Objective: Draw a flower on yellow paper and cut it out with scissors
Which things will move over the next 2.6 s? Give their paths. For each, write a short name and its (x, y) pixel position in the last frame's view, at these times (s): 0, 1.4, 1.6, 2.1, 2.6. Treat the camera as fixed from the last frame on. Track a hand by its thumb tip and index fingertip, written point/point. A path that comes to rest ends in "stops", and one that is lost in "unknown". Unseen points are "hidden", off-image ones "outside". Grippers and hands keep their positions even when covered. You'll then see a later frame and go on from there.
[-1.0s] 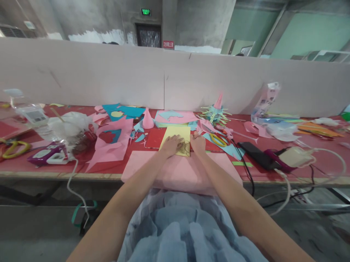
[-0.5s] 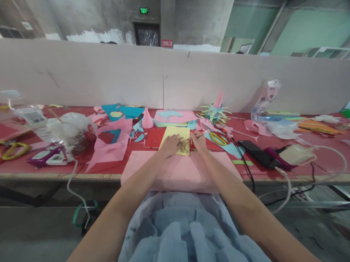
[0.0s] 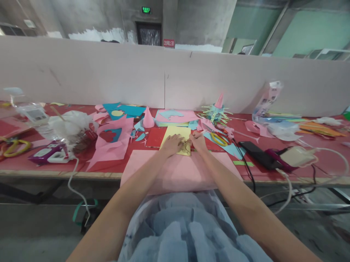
thin drawing pen: (195, 135) (189, 126) (188, 125) (187, 130) (204, 131)
right hand: (191, 136)/(194, 140) (188, 131)/(190, 130) (188, 132)/(188, 131) (188, 136)/(188, 135) (205, 127)/(204, 133)

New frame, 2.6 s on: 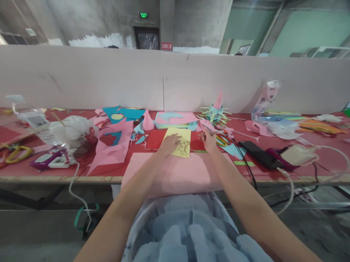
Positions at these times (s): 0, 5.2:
yellow paper sheet with flower drawing: (179, 140) (171, 98)
yellow-handled scissors: (220, 140) (190, 123)
left hand: (178, 140)/(181, 137) (180, 107)/(181, 109)
right hand: (204, 128)/(203, 134) (188, 119)/(186, 127)

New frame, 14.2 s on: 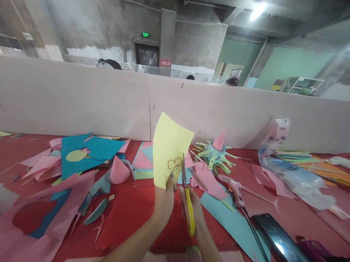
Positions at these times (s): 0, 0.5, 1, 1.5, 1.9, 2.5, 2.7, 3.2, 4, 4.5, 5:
yellow paper sheet with flower drawing: (170, 148) (174, 145) (175, 143) (174, 143) (172, 143) (170, 143) (169, 144) (169, 145) (172, 145) stops
yellow-handled scissors: (187, 196) (189, 195) (188, 195) (185, 197) (184, 197) (181, 198) (179, 199) (177, 200) (178, 199) stops
left hand: (173, 175)/(173, 184) (174, 171)/(172, 182) (171, 168)/(169, 179) (164, 166)/(164, 181) (159, 162)/(159, 171) (151, 157)/(151, 164) (147, 155)/(147, 162) (143, 152)/(145, 155) (158, 157)/(160, 160) (158, 158)/(159, 162) (159, 159)/(159, 164)
right hand: (181, 186)/(183, 196) (183, 185)/(182, 194) (181, 186)/(183, 197) (178, 188)/(179, 199) (176, 188)/(178, 202) (173, 192)/(177, 205) (170, 194)/(176, 206) (168, 197)/(176, 208) (168, 195)/(175, 204) (171, 196)/(171, 203) (174, 196)/(171, 194)

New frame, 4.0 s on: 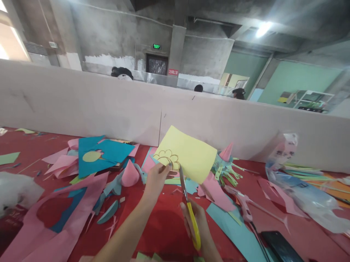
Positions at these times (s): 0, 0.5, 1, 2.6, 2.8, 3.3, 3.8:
yellow paper sheet with flower drawing: (185, 154) (187, 153) (187, 153) (185, 154) (188, 156) (196, 169) (196, 167)
left hand: (172, 164)/(172, 167) (172, 165)/(172, 169) (173, 166)/(172, 170) (171, 166)/(170, 170) (173, 168)/(173, 171) (176, 174)/(178, 179) (178, 174)/(179, 180)
right hand: (180, 201)/(184, 211) (183, 202)/(181, 210) (184, 203)/(181, 202) (185, 206)/(178, 216) (183, 205)/(179, 206) (183, 206)/(181, 200) (191, 204)/(181, 209)

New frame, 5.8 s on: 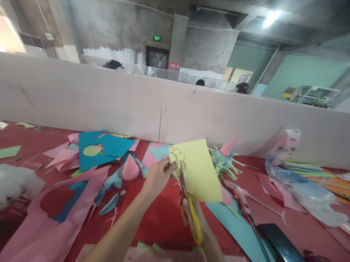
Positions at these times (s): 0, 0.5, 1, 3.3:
yellow paper sheet with flower drawing: (195, 169) (192, 171) (190, 171) (184, 154)
yellow-handled scissors: hidden (188, 203) hidden (195, 198)
left hand: (173, 164)/(168, 172) (173, 163)/(165, 171) (173, 163)/(165, 171) (182, 165)/(186, 175)

